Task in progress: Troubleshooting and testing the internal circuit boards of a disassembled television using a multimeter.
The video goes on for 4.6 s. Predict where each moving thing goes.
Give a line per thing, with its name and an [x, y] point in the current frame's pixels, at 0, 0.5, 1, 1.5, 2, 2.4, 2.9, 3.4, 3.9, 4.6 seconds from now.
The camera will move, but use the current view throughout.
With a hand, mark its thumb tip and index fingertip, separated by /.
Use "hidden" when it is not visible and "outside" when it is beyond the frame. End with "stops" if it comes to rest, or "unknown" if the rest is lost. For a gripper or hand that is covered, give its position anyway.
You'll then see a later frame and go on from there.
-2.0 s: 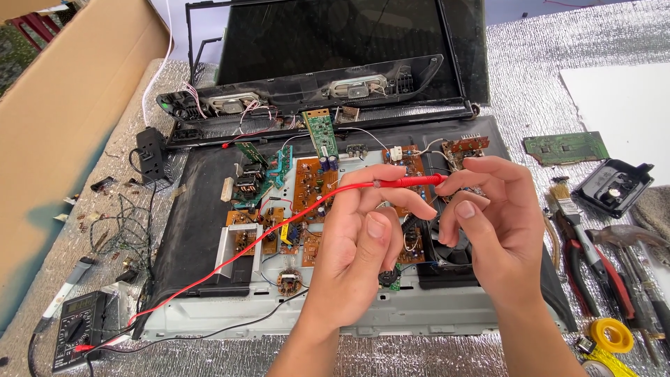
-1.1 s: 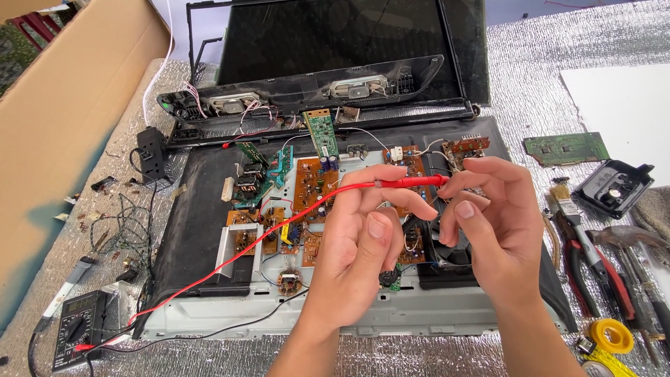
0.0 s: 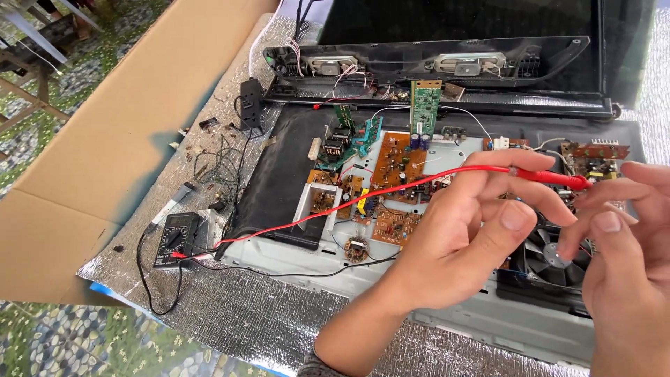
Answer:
red multimeter probe: [551, 178] [561, 175] stops
right hand: [607, 213]/[625, 173] [603, 210]/[627, 177] [597, 207]/[620, 175] [603, 208]/[623, 174] [610, 210]/[630, 175] [614, 213]/[635, 177] [618, 216]/[642, 179] [620, 217]/[641, 181] [621, 218]/[645, 181] [638, 231]/[664, 191]

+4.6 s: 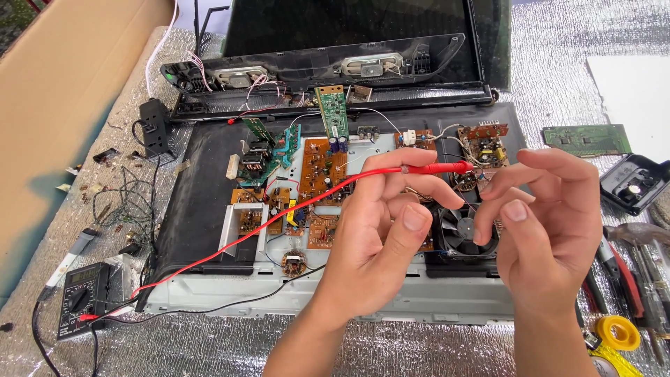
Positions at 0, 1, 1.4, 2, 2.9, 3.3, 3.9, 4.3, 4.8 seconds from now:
red multimeter probe: [439, 168] [443, 167] [443, 167] [472, 185] [477, 196] [487, 207] [490, 209] [490, 210] [486, 206]
black multimeter probe: hidden hidden hidden [453, 245] [456, 246] [461, 253] stops
left hand: [421, 213]/[431, 161] [425, 209]/[434, 165] [426, 212]/[436, 163] [407, 212]/[457, 185] [408, 199]/[466, 210] [415, 207]/[474, 221] stops
right hand: [513, 203]/[525, 165] outside/[615, 258] outside/[588, 261] outside/[547, 223] outside/[539, 237] outside/[557, 249] outside/[560, 250] outside/[562, 253] outside/[561, 228]

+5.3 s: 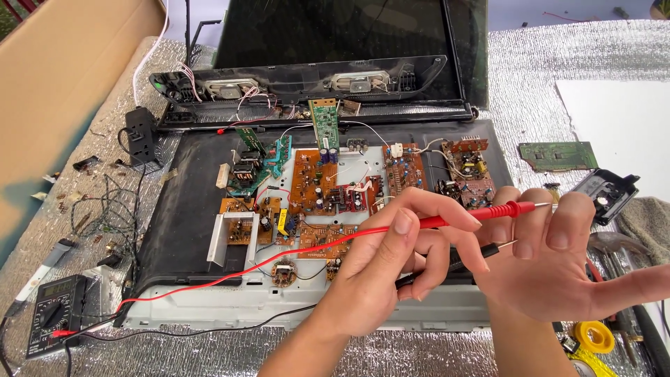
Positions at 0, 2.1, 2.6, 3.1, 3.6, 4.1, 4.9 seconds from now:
red multimeter probe: [479, 214] [483, 228] [476, 223] [467, 217] [468, 211] [464, 201] [468, 213]
black multimeter probe: [457, 265] [420, 304] [410, 305] [404, 300] [408, 287] [417, 283] [432, 277]
left hand: [410, 217]/[467, 228] [412, 239]/[464, 240] [401, 234]/[454, 234] [395, 225]/[451, 226] [406, 217]/[457, 216] [413, 221]/[451, 208] [427, 238]/[453, 229]

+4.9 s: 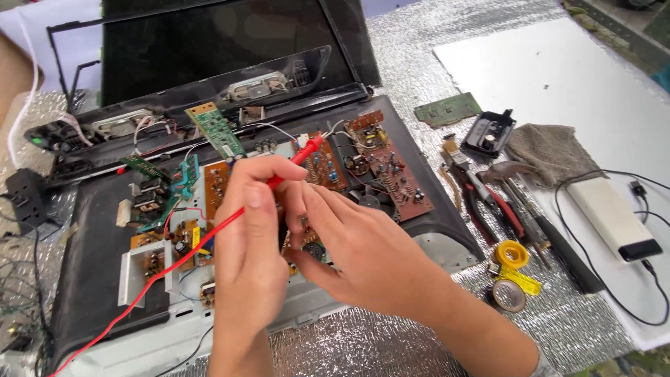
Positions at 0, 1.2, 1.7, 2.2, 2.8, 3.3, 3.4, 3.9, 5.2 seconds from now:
black multimeter probe: [284, 228] [310, 251] hidden hidden hidden hidden hidden hidden hidden
left hand: [254, 188]/[302, 180] [265, 177]/[271, 191] [300, 202]/[288, 212] [296, 223]/[295, 218] [309, 216]/[303, 220] [314, 209]/[304, 217] [315, 208]/[303, 217] [330, 207]/[303, 212] [331, 201]/[305, 225]
right hand: [291, 250]/[295, 217] [314, 239]/[323, 243] [329, 249]/[353, 239] [338, 254]/[359, 240] [338, 255]/[351, 237] [338, 255]/[350, 244] [339, 254]/[350, 248] [330, 263]/[340, 248] [323, 258]/[337, 251]

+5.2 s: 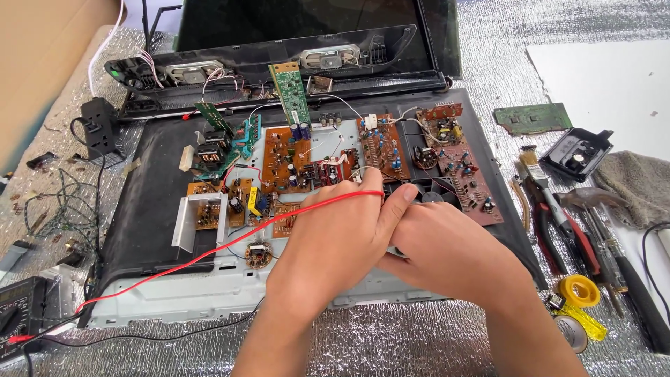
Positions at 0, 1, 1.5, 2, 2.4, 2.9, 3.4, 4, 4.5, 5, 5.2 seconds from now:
black multimeter probe: hidden [385, 201] [372, 196] [355, 195] [352, 201] [350, 199] [351, 199] [354, 200] stops
left hand: [410, 194]/[371, 212] [375, 174]/[354, 191] [364, 161]/[341, 203] [341, 157]/[315, 196] [334, 163]/[311, 187] [333, 162]/[310, 182] [335, 163]/[314, 187] [337, 165]/[326, 193] [337, 171]/[333, 189] [344, 161]/[333, 197] [343, 164]/[338, 193]
right hand: [377, 250]/[393, 246] [389, 210]/[394, 204] [373, 212]/[382, 204] [356, 209]/[367, 202] [357, 211]/[357, 200] [354, 212]/[350, 202] [356, 211]/[352, 200] [357, 210]/[362, 200] stops

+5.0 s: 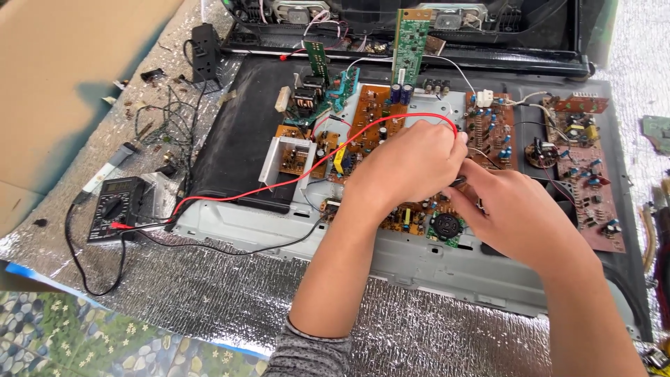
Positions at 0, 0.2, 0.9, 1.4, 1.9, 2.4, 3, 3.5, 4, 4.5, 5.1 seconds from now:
left hand: [460, 137]/[433, 174] [456, 140]/[437, 171] [453, 142]/[442, 165] [454, 139]/[439, 163] [454, 132]/[429, 170] [452, 136]/[435, 165] [448, 141]/[437, 165] stops

